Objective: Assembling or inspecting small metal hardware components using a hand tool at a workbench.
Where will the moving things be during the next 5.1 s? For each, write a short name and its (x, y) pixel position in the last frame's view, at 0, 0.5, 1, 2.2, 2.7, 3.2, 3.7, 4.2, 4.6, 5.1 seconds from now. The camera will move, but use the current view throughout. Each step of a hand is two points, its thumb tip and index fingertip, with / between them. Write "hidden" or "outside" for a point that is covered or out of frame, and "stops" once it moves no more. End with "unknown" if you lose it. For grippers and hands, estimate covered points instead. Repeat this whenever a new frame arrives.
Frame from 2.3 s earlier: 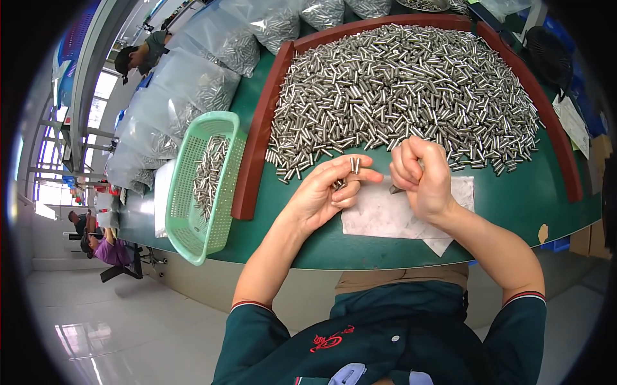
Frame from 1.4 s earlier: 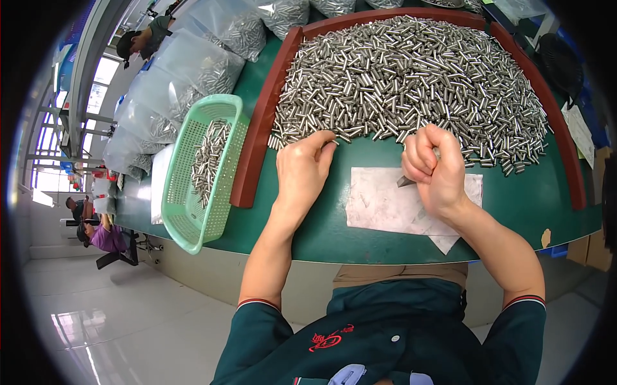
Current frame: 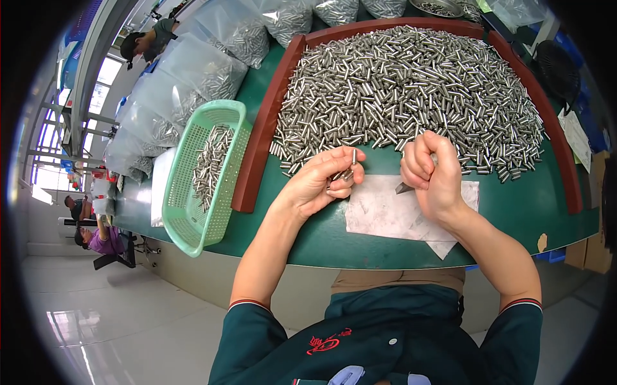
handful of steel pins: (345, 172) (340, 163) hidden (382, 194) hidden hidden hidden hidden hidden hidden
left hand: (349, 155)/(358, 158) (356, 161)/(362, 162) (364, 170)/(370, 169) (377, 195)/(368, 191) (190, 136)/(202, 136) (299, 157)/(302, 153) (312, 159)/(317, 155) (339, 161)/(339, 155) (348, 151)/(347, 144) (348, 153)/(347, 145)

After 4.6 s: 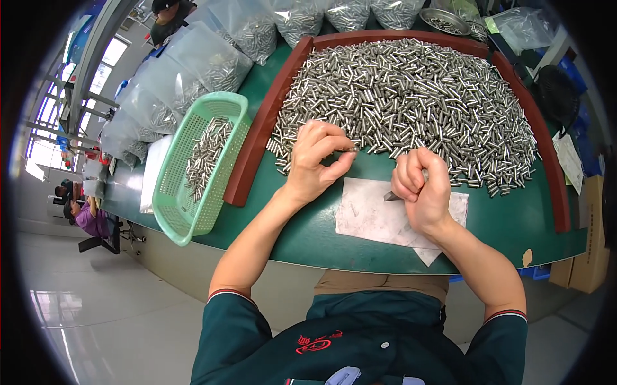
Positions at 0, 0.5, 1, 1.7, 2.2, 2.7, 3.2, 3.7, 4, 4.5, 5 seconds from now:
small steel pin: (354, 150) (349, 149) (350, 152) (368, 199) (367, 199) (367, 199) (365, 198) (367, 179) (358, 168) (324, 175) hidden
left hand: (345, 154)/(345, 147) (346, 156)/(345, 148) (347, 159)/(344, 153) (364, 204)/(360, 198) unknown
right hand: (417, 149)/(421, 185) (418, 150)/(423, 184) (418, 149)/(423, 183) (420, 152)/(424, 186) (413, 151)/(418, 185) (407, 156)/(411, 189) (395, 163)/(402, 193) (407, 157)/(411, 188) (410, 151)/(413, 187) stops

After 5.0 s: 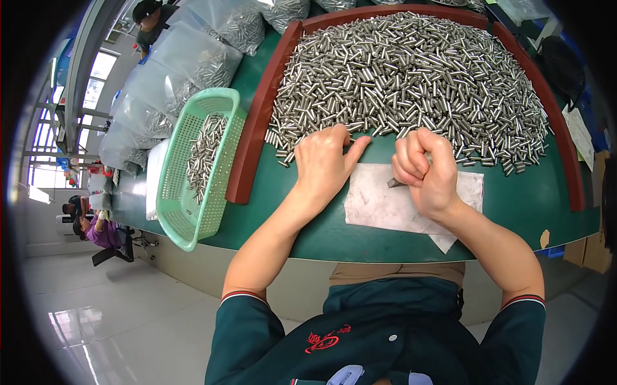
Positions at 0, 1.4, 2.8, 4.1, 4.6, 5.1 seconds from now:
small steel pin: hidden (358, 152) (379, 187) hidden hidden hidden
small steel pin: hidden hidden hidden (336, 155) (341, 153) (349, 150)
left hand: (360, 143)/(339, 147) (350, 151)/(358, 152) (371, 191)/(363, 189) (333, 161)/(325, 155) (332, 159)/(333, 153) (347, 158)/(347, 152)

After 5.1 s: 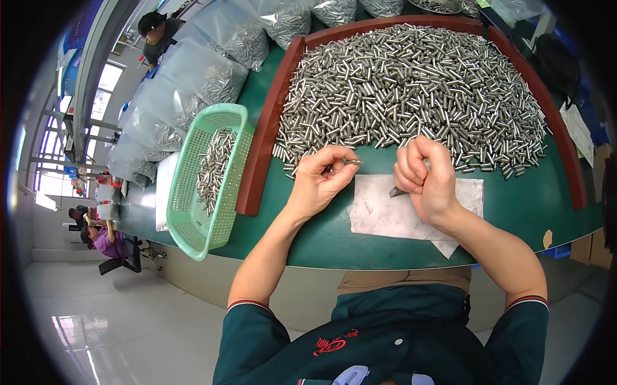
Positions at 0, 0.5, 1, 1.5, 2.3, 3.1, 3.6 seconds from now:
small steel pin: (353, 162) (371, 194) (377, 200) (376, 200) (366, 175) hidden hidden
left hand: (351, 169)/(351, 163) (367, 200)/(363, 196) (371, 206)/(367, 201) (371, 205)/(367, 201) (365, 179)/(363, 179) (318, 140)/(325, 169) (328, 152)/(327, 146)

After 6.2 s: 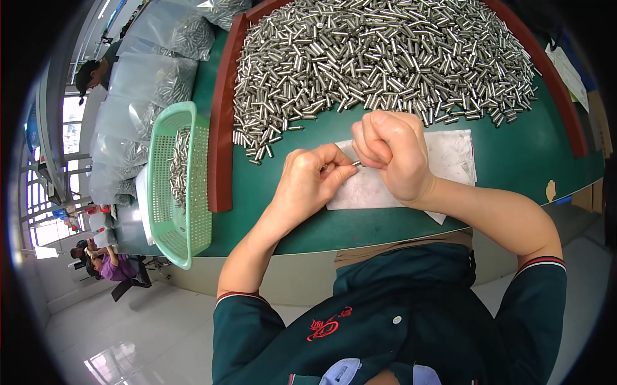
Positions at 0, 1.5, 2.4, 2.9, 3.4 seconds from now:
small steel pin: hidden hidden (317, 133) (295, 133) hidden
left hand: (347, 170)/(339, 169) (303, 130)/(296, 127) (313, 139)/(321, 132) (281, 122)/(298, 139) (309, 122)/(306, 115)
right hand: (372, 117)/(388, 156) (376, 110)/(396, 146) unknown

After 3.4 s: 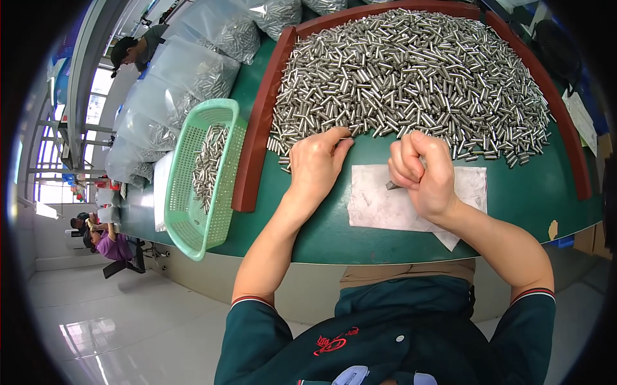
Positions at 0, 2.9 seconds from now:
left hand: (345, 142)/(343, 135) (342, 145)/(357, 153)

